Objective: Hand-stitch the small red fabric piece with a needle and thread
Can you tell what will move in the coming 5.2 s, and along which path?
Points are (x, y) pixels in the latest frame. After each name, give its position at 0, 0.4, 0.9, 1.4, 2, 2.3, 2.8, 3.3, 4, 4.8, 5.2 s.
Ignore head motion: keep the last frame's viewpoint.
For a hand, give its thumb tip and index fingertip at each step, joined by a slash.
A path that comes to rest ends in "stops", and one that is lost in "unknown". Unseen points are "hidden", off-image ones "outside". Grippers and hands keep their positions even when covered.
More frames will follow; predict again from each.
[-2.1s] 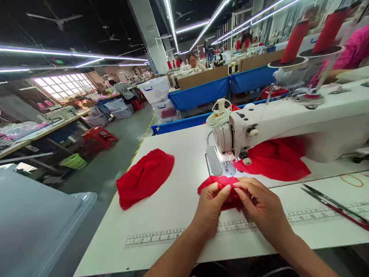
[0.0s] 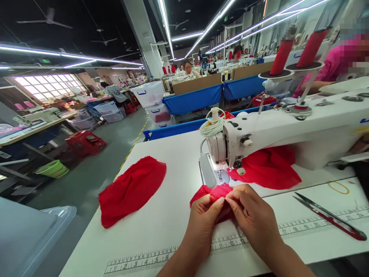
small red fabric piece: (216, 197) (222, 198) (219, 199) (217, 197) (215, 195) (215, 196) (214, 195) (213, 194) (213, 193) (216, 193) (223, 194)
red and black thread snips: (330, 216) (330, 216) (323, 214) (276, 224) (241, 204) (240, 200) (250, 207) (239, 209) (236, 205) (271, 201) (297, 210)
left hand: (226, 197)/(229, 204) (224, 194)/(227, 193) (221, 193)/(222, 198) (223, 195)/(225, 200) (223, 194)/(228, 200) (225, 197)/(230, 199) (221, 195)/(223, 198) (220, 193)/(223, 197) (219, 192)/(221, 196) (220, 193)/(222, 198) (225, 192)/(225, 190)
right hand: (231, 198)/(230, 203) (262, 201)/(258, 207) (311, 213)/(314, 216) (260, 220)/(258, 218) (230, 196)/(231, 205) (229, 195)/(233, 206) (237, 200)/(236, 197) (234, 210)/(232, 202) (233, 208)/(231, 199) (260, 207)/(257, 192) (339, 163)/(339, 158)

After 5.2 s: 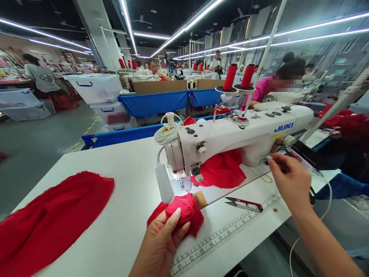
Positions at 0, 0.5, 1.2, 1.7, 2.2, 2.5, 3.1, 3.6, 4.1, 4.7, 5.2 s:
small red fabric piece: (181, 211) (174, 214) (174, 213) (173, 214) stops
needle awl with blue strap: hidden (293, 170) (199, 227) (198, 229) (200, 229) (207, 229) (201, 222) (201, 222) (200, 223) (202, 223) (197, 232)
left hand: (183, 209)/(183, 205) (179, 210)/(182, 208) (179, 211)/(181, 213) (181, 213)/(181, 215) (180, 213)/(181, 216) (180, 213)/(184, 214) (184, 214)/(185, 226) (186, 216)/(185, 228) (186, 215)/(184, 226) (179, 213)/(182, 218) (178, 215)/(182, 216)
right hand: (265, 164)/(265, 160) (274, 167)/(273, 164) (200, 233)/(190, 229) (200, 231)/(186, 209) (202, 236)/(183, 216) (196, 222)/(190, 208) (190, 213)/(188, 220) (192, 212)/(191, 221) (189, 215)/(188, 221) (196, 225)/(187, 208) (195, 237)/(181, 214)

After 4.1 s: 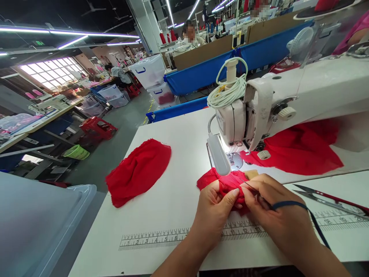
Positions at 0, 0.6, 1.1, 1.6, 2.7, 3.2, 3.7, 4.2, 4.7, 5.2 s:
small red fabric piece: (227, 185) (228, 186) (226, 184) (223, 184) (223, 183) (222, 183) (222, 183) (248, 231) (240, 216) (236, 208)
needle awl with blue strap: (263, 200) (267, 202) (256, 207) (256, 207) (260, 209) (262, 206) (258, 207) (260, 201) (259, 196) (257, 199)
left hand: (244, 187)/(242, 197) (236, 184)/(238, 189) (235, 185)/(238, 187) (236, 186)/(238, 190) (234, 185)/(239, 188) (233, 184)/(237, 187) (232, 185)/(235, 190) (245, 205)/(246, 203) (230, 185)/(228, 179) (231, 188)/(231, 187)
right hand: (247, 188)/(245, 194) (256, 200)/(244, 181) (252, 210)/(235, 184) (253, 209)/(236, 189) (249, 203)/(235, 186) (243, 198)/(231, 187) (247, 203)/(235, 187) (241, 206)/(234, 193) (239, 187)/(242, 193) (239, 180)/(253, 190)

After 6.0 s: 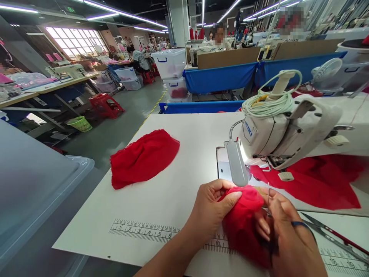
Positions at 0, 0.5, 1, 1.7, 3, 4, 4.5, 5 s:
small red fabric piece: (244, 222) (244, 224) (243, 225) (243, 228) (243, 229) (241, 228) stops
needle awl with blue strap: (269, 214) (266, 224) (265, 224) (267, 227) (268, 226) (264, 226) (266, 228) (264, 227)
left hand: (243, 193)/(237, 202) (245, 196)/(242, 202) (244, 197)/(243, 205) stops
right hand: (271, 198)/(260, 198) (262, 221)/(247, 191) (262, 223)/(245, 194) (259, 222)/(248, 196) (259, 224)/(247, 197) (259, 224)/(244, 196) (256, 224)/(244, 201) (257, 224)/(244, 195)

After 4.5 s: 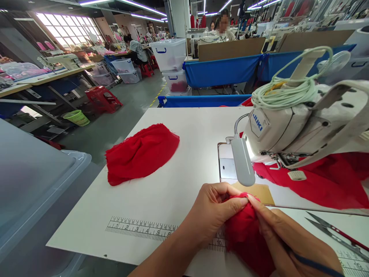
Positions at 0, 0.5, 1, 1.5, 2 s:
small red fabric piece: (246, 232) (245, 232) (245, 233) (253, 227) (253, 223)
needle awl with blue strap: (274, 231) (271, 230) (274, 232) (277, 213) (277, 216)
left hand: (252, 200)/(248, 208) (250, 199)/(248, 207) (253, 200)/(247, 208) (255, 196)/(251, 204) (245, 193)/(244, 203)
right hand: (262, 225)/(249, 201) (263, 225)/(250, 195) (262, 225)/(250, 201) (253, 197)/(255, 198) (257, 199)/(254, 199)

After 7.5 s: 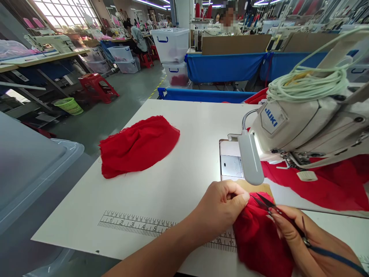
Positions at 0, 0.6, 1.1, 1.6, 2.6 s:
needle awl with blue strap: hidden hidden outside (291, 246) (288, 244)
left hand: (246, 199)/(245, 210) (245, 192)/(243, 209) (252, 197)/(253, 211) (251, 201)/(255, 214) (257, 198)/(254, 209)

